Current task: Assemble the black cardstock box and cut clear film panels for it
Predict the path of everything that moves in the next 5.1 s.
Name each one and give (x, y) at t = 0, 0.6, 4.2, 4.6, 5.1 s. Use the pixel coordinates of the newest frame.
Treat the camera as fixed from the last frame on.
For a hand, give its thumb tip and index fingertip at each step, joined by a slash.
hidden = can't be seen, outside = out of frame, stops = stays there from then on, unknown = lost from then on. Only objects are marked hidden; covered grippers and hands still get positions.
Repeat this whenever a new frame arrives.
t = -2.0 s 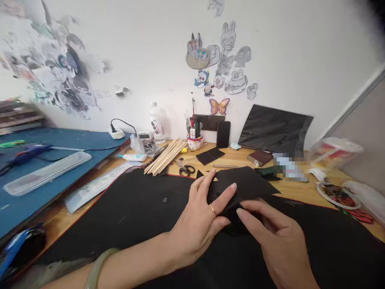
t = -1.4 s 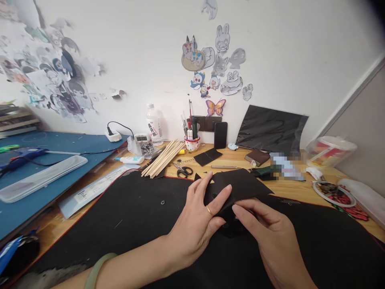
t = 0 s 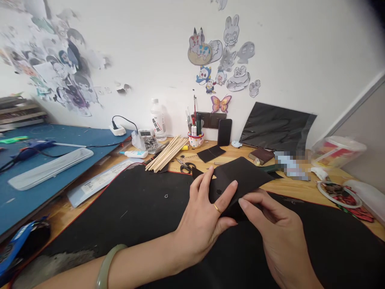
black cardstock box with cutouts: (237, 183) (235, 199) (225, 193) (225, 194) (222, 197)
left hand: (236, 221)/(237, 183) (244, 237)/(216, 170) (215, 212)/(205, 163) (227, 212)/(205, 166) (212, 177)/(217, 174)
right hand: (240, 201)/(241, 206) (242, 195)/(242, 196) (232, 238)/(241, 171) (235, 241)/(253, 170) (248, 199)/(243, 176)

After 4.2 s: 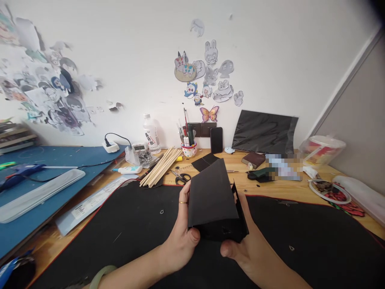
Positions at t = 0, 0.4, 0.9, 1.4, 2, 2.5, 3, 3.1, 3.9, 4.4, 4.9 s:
black cardstock box with cutouts: (215, 205) (215, 206) (213, 208) (207, 210) (204, 206) (206, 203) (206, 203) (206, 203) (212, 192) (218, 209) (218, 212)
left hand: (201, 227)/(196, 175) (217, 225)/(196, 178) (202, 189)/(208, 184) (198, 181)/(210, 188) (193, 178)/(208, 189) (191, 178)/(205, 183) (190, 178)/(205, 183) (190, 178)/(203, 181) (216, 210)/(208, 176) (213, 210)/(210, 177) (205, 201)/(208, 175)
right hand: (223, 251)/(230, 180) (226, 254)/(241, 178) (236, 209)/(231, 185) (221, 223)/(220, 223) (219, 215)/(212, 209) (222, 207)/(215, 199) (224, 205)/(215, 195) (223, 203)/(216, 198) (216, 181)/(214, 182) (213, 185)/(211, 179) (212, 191)/(210, 177)

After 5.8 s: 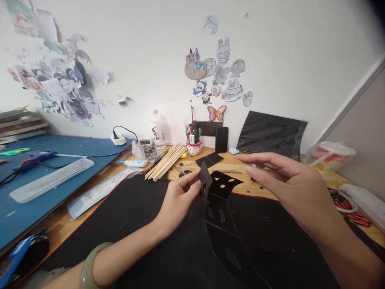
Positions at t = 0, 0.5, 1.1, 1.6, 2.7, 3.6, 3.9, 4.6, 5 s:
black cardstock box with cutouts: (226, 218) (226, 232) (228, 237) (225, 240) (227, 237) (221, 244) (221, 244) (218, 239) (218, 230)
white tape roll: (342, 201) (342, 201) (342, 201) (342, 201) (348, 200) (234, 167) (237, 165) (245, 169) (233, 177)
left hand: (205, 179)/(207, 168) (215, 192)/(221, 190) (221, 202)/(218, 209) (222, 212)/(215, 220) (210, 199)/(215, 194) (239, 188)/(243, 184) (222, 177)/(223, 175) (194, 204)/(191, 189) (201, 190)/(203, 187)
right hand: (245, 167)/(241, 160) (231, 186)/(226, 191) (230, 185)/(225, 190) (222, 193)/(217, 198) (319, 195)/(323, 192) (232, 180)/(222, 158) (226, 164)/(218, 162) (219, 177)/(223, 175) (208, 185)/(214, 180)

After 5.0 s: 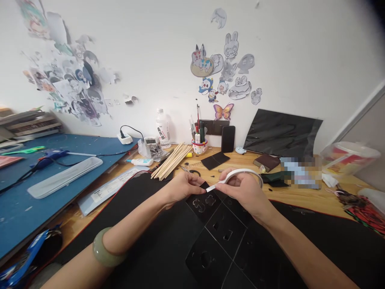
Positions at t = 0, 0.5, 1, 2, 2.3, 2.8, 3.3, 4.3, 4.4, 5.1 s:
black cardstock box with cutouts: (226, 234) (225, 232) (226, 233) (223, 234) (222, 235) (221, 237) (221, 241) (232, 229) (232, 229) (231, 210)
white tape roll: (243, 181) (245, 180) (246, 180) (244, 182) (245, 182) (243, 183) (241, 189) (259, 188) (260, 188) hidden
left hand: (208, 192)/(210, 189) (210, 192)/(214, 184) (210, 192)/(213, 186) (210, 190)/(209, 190) (210, 188)/(209, 191) (211, 189)/(210, 187) (212, 190)/(211, 195) (203, 190)/(205, 185) (203, 190)/(205, 184) (207, 181)/(211, 181)
right hand: (216, 187)/(221, 182) (215, 181)/(224, 178) (216, 182)/(224, 179) (214, 183)/(223, 181) (216, 180)/(220, 179) (216, 183)/(216, 181) (215, 184)/(214, 184) unknown

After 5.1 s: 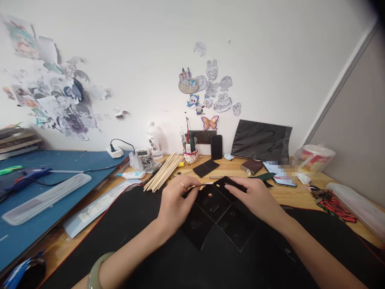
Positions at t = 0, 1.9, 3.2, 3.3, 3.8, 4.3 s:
black cardstock box with cutouts: (219, 212) (213, 202) (210, 204) (211, 201) (212, 228) (210, 232)
left hand: (197, 187)/(201, 187) (209, 217)/(220, 225) unknown
right hand: (228, 185)/(220, 181) (240, 215)/(222, 207) (232, 210)/(217, 205) (226, 206)/(215, 197) (220, 198)/(214, 194) (218, 194)/(212, 191)

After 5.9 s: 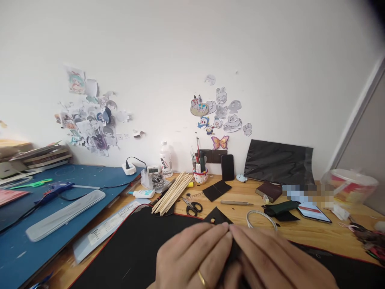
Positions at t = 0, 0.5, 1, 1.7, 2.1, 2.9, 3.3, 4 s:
black cardstock box with cutouts: (226, 237) (249, 252) (232, 268) (232, 242) (227, 231) (230, 233) (232, 232) (228, 258)
white tape roll: (262, 222) hidden hidden hidden hidden hidden hidden (260, 235)
right hand: (248, 247)/(229, 234) (262, 242)/(256, 254) (250, 279)/outside (267, 237)/(247, 232) (244, 263)/(242, 251) (252, 270)/(249, 278) (249, 260)/(237, 230) (273, 240)/(256, 225)

